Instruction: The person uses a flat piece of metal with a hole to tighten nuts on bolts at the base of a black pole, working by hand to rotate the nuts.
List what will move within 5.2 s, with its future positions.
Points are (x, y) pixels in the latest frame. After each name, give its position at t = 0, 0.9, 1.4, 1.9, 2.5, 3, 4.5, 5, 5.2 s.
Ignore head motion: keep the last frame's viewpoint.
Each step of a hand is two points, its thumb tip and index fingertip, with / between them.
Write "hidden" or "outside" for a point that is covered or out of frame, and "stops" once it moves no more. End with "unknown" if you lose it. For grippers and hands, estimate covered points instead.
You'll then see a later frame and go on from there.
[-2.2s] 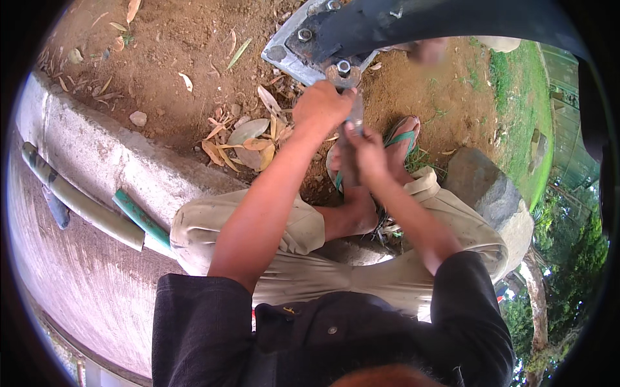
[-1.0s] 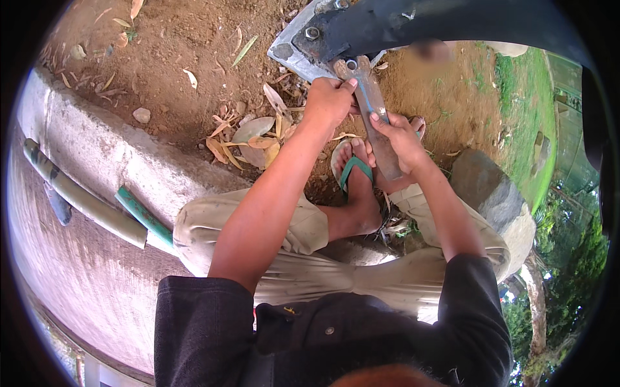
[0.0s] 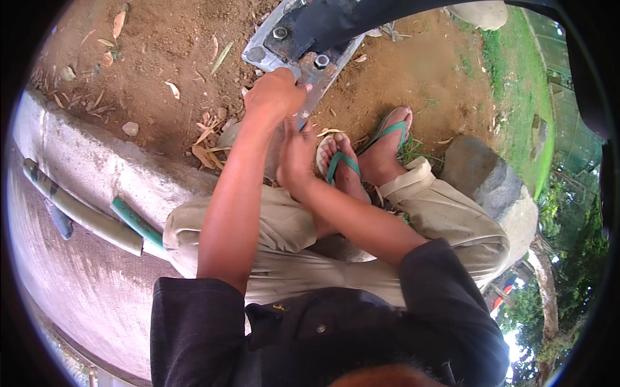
flat rusty metal wrench: (295, 118) (329, 118) (337, 119) (356, 110) (324, 123) (350, 110) (284, 120) (360, 100) (350, 107)
left hand: (309, 86)/(290, 88) (318, 83)/(307, 93) (329, 95)/(325, 102) (341, 87)/(334, 95) (325, 95)/(310, 99) (340, 88)/(329, 94) (316, 91)/(289, 85) (337, 86)/(340, 96) (338, 84)/(332, 93)
right hand: (296, 108)/(289, 111) (328, 112)/(323, 120) (334, 119)/(329, 128) (347, 109)/(345, 116) (324, 123)/(318, 132) (343, 109)/(340, 117) (282, 112)/(274, 115) (357, 98)/(357, 111) (349, 103)/(347, 114)

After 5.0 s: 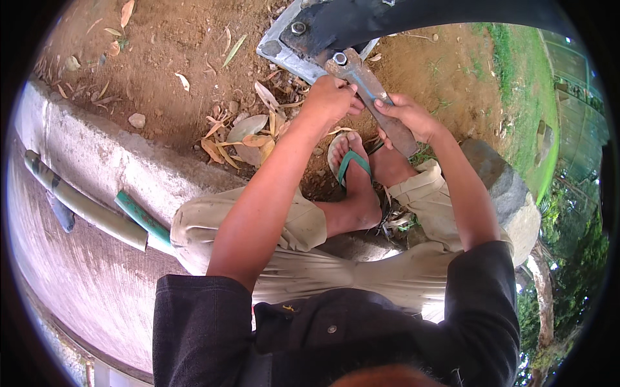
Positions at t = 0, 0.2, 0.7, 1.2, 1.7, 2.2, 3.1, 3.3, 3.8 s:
flat rusty metal wrench: (378, 102) (368, 108) (320, 124) (372, 106) (324, 118) (332, 115) (382, 97) (384, 96) (320, 121)
left hand: (356, 87)/(358, 96) (357, 84)/(350, 93) (330, 95)/(311, 95) (365, 88)/(357, 96) (336, 94)/(311, 92) (341, 89)/(322, 91) (367, 93)/(366, 102) (373, 91)/(369, 100) (337, 99)/(315, 96)
right hand: (376, 99)/(374, 113) (367, 105)/(364, 115) (318, 120)/(311, 125) (369, 103)/(367, 113) (326, 110)/(316, 121) (330, 112)/(321, 121) (384, 98)/(382, 108) (385, 93)/(381, 101) (326, 119)/(314, 124)

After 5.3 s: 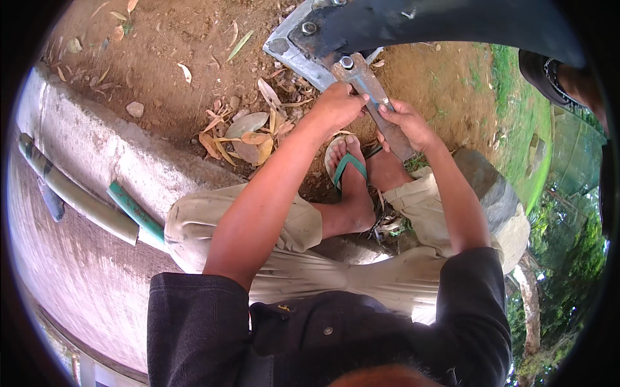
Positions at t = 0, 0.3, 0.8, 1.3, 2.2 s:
flat rusty metal wrench: (380, 106) (328, 124) (373, 118) (345, 125) (377, 110)
left hand: (369, 97)/(361, 103) (347, 94)/(321, 91) (366, 99)/(349, 99) (360, 94)/(336, 90) (374, 95)/(356, 95)
right hand: (380, 106)/(376, 115) (330, 116)/(322, 122) (373, 116)/(367, 125) (347, 114)/(339, 120) (377, 111)/(371, 115)

